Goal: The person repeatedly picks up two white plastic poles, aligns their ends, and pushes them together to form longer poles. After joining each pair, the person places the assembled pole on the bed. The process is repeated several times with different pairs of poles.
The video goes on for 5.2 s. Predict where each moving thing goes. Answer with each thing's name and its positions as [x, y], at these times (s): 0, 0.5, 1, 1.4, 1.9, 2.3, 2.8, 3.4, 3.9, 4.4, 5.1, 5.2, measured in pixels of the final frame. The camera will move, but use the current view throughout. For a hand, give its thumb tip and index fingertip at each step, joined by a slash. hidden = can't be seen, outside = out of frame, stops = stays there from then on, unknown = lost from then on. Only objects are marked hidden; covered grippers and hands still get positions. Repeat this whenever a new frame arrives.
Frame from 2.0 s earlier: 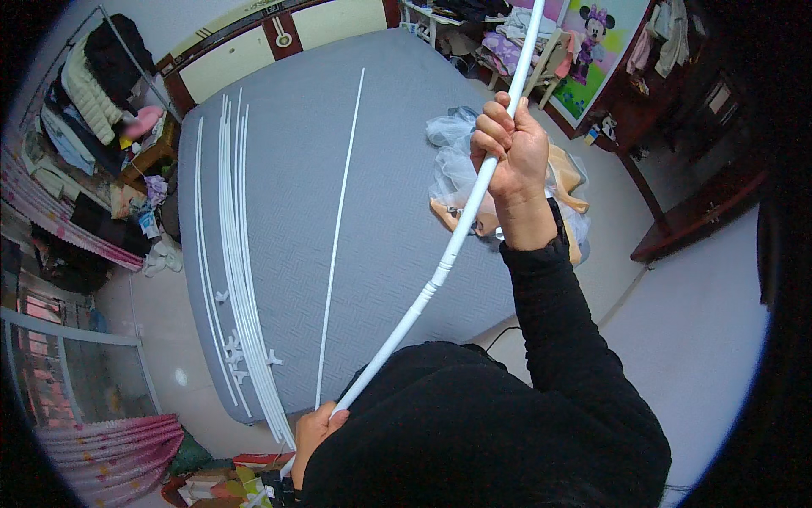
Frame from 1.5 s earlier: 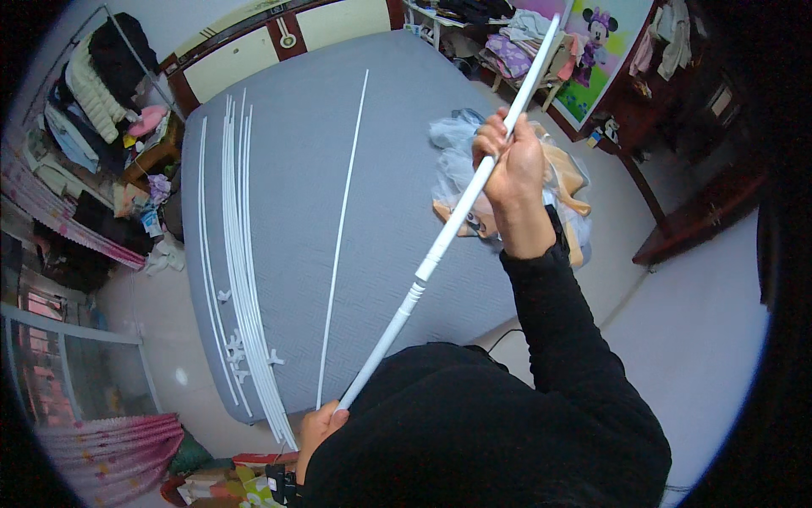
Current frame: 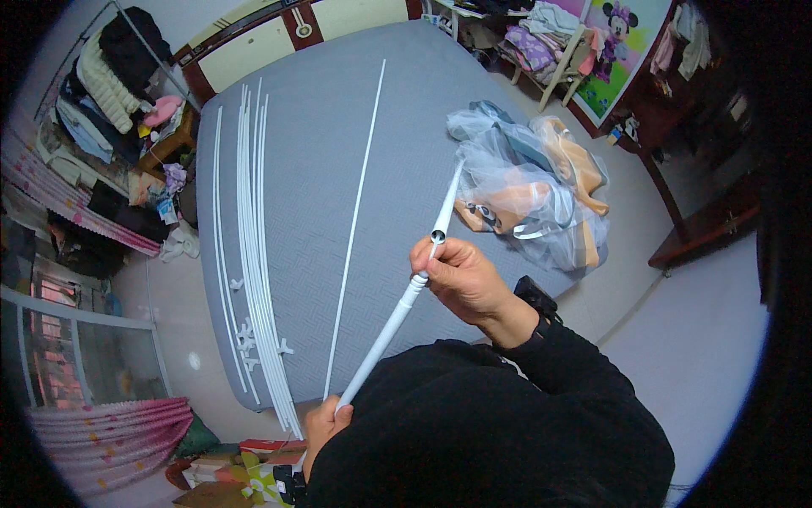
white jointed plastic pole: [417, 283] [424, 276] [422, 274] [423, 273] [422, 274] [420, 274] [413, 273] [407, 268] [410, 264] [410, 264] [426, 274] [425, 275]
right hand: [429, 264]/[416, 268] [435, 257]/[426, 259] [436, 240]/[426, 252] [434, 244]/[428, 253] [428, 249]/[426, 252] [427, 250]/[426, 254] [418, 250]/[417, 255] [413, 243]/[411, 249] [415, 241]/[411, 248] [415, 240]/[413, 250] [445, 210]/[424, 218] [449, 206]/[429, 212]

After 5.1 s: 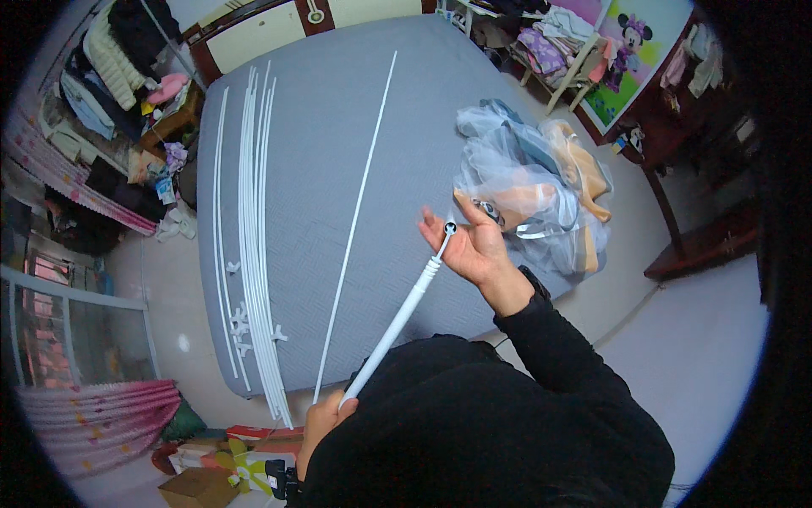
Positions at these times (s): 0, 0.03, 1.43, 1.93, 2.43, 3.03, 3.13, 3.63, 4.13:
white jointed plastic pole: [433, 267] [433, 267] [430, 268] [420, 269] [417, 268] [405, 272] [402, 271] [411, 275] [416, 279]
right hand: [457, 202]/[435, 209] [461, 199]/[441, 204] [467, 184]/[447, 174] [446, 212]/[429, 202] [436, 217]/[432, 213] [430, 217]/[428, 202] [437, 210]/[429, 196] [442, 215]/[418, 205] [445, 226]/[431, 218]

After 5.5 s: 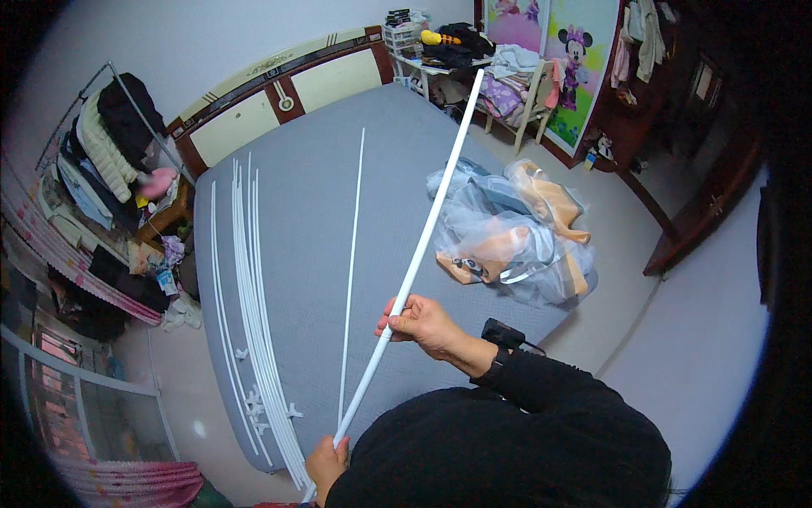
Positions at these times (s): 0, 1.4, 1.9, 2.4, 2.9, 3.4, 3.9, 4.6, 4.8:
white jointed plastic pole: [393, 320] [380, 364] [362, 358] [362, 314] stops
white jointed plastic pole: hidden [262, 363] [262, 363] [264, 372] [257, 363] [285, 342] [328, 304] [355, 259] [365, 248]
left hand: [347, 437]/[336, 444] [353, 450]/[348, 455] [362, 424]/[358, 427] [304, 426]/[294, 423] [307, 425]/[307, 431] [358, 473]/[358, 477] [341, 480]/[338, 485] [327, 465]/[322, 469] [322, 468]/[319, 471]
right hand: [390, 317]/[386, 311] [368, 338]/[369, 337] [363, 355]/[368, 357] [386, 374]/[392, 377] [369, 378]/[373, 381] [305, 321]/[303, 330] [327, 317]/[323, 320] [348, 280]/[342, 281] [353, 260]/[353, 253]

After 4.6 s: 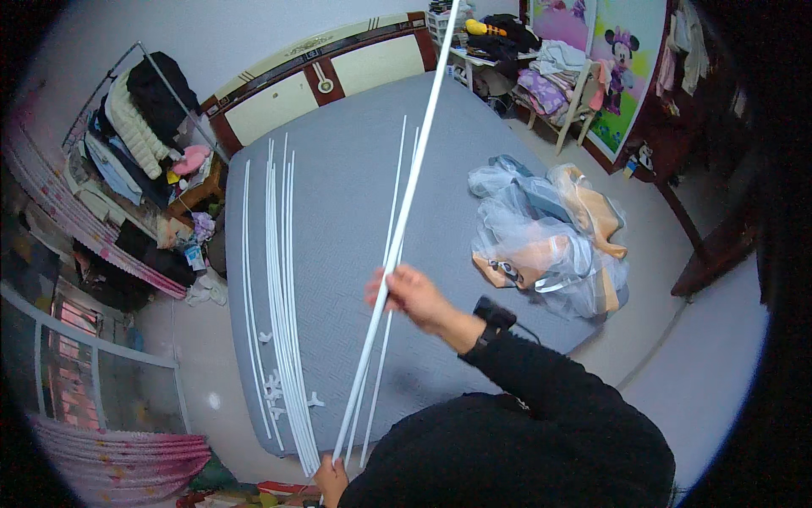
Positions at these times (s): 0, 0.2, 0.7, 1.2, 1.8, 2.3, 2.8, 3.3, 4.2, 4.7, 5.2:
white jointed plastic pole: [392, 260] [404, 251] [436, 288] [452, 298] [448, 290] [446, 294] [447, 291] [447, 299] [455, 307] [452, 305] [458, 313]
left hand: [338, 459]/[333, 462] [334, 461]/[330, 464] [372, 432]/[364, 442] [374, 435]/[377, 441] [377, 433]/[365, 433] [374, 436]/[367, 434] [368, 432]/[364, 437] [371, 433]/[367, 436] [375, 441]/[372, 444] stops
right hand: [384, 284]/[377, 283] [392, 267]/[392, 258] [473, 209]/[453, 220] [511, 182]/[492, 198] [497, 183]/[480, 189] [502, 183]/[485, 190] [502, 182]/[486, 188] [506, 180]/[487, 183] [532, 176]/[516, 179] [529, 179]/[511, 182] [530, 179]/[508, 185]

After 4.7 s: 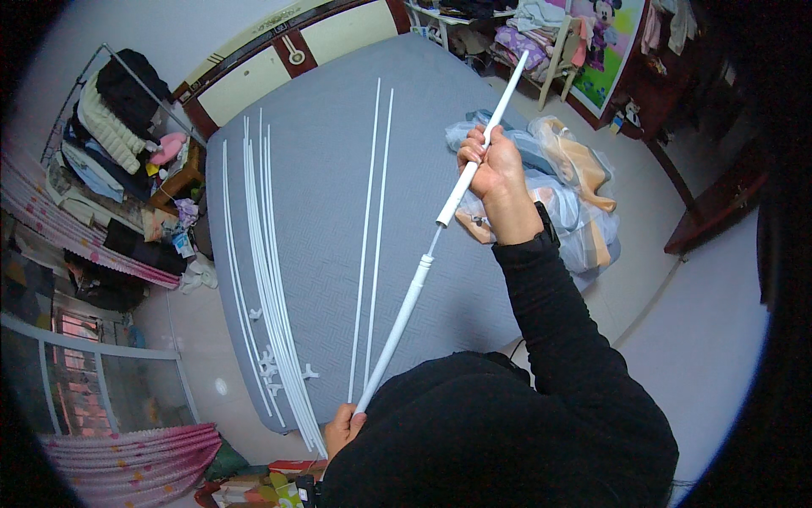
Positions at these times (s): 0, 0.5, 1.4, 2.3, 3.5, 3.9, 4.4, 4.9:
white jointed plastic pole: [425, 262] [430, 269] [407, 311] [395, 320] [417, 293] [408, 289] [423, 305] [421, 286]
left hand: [362, 411]/[359, 414] [365, 413]/[363, 415] [364, 414]/[360, 408] [366, 416]/[364, 408] [368, 412]/[369, 404] [346, 410]/[343, 405] [364, 420]/[365, 425] [353, 411]/[343, 419]
right hand: [501, 126]/[481, 130] [497, 123]/[474, 130] [469, 170]/[448, 163] [426, 231]/[413, 218] [419, 269]/[411, 267] [423, 256]/[410, 256] [459, 181]/[461, 226] [448, 189]/[447, 228]

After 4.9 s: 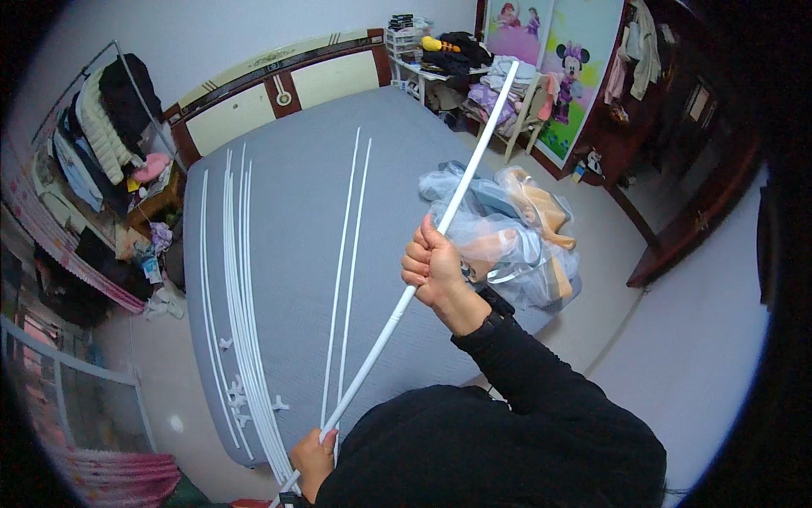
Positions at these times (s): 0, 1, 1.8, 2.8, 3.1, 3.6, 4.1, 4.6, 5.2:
white jointed plastic pole: [405, 301] [362, 341] [373, 312] [315, 366] [307, 383] [324, 375] stops
left hand: [334, 430]/[323, 441] [278, 419]/[264, 421] [297, 409]/[284, 413] [276, 398]/[263, 397] [280, 402]/[266, 418] [308, 406]/[292, 411] [283, 396]/[274, 398] stops
right hand: [432, 214]/[431, 246] [544, 129]/[547, 148] [453, 181]/[448, 207] [475, 204]/[472, 233] [494, 186]/[494, 214] [519, 165]/[522, 200] [517, 170]/[519, 201] stops

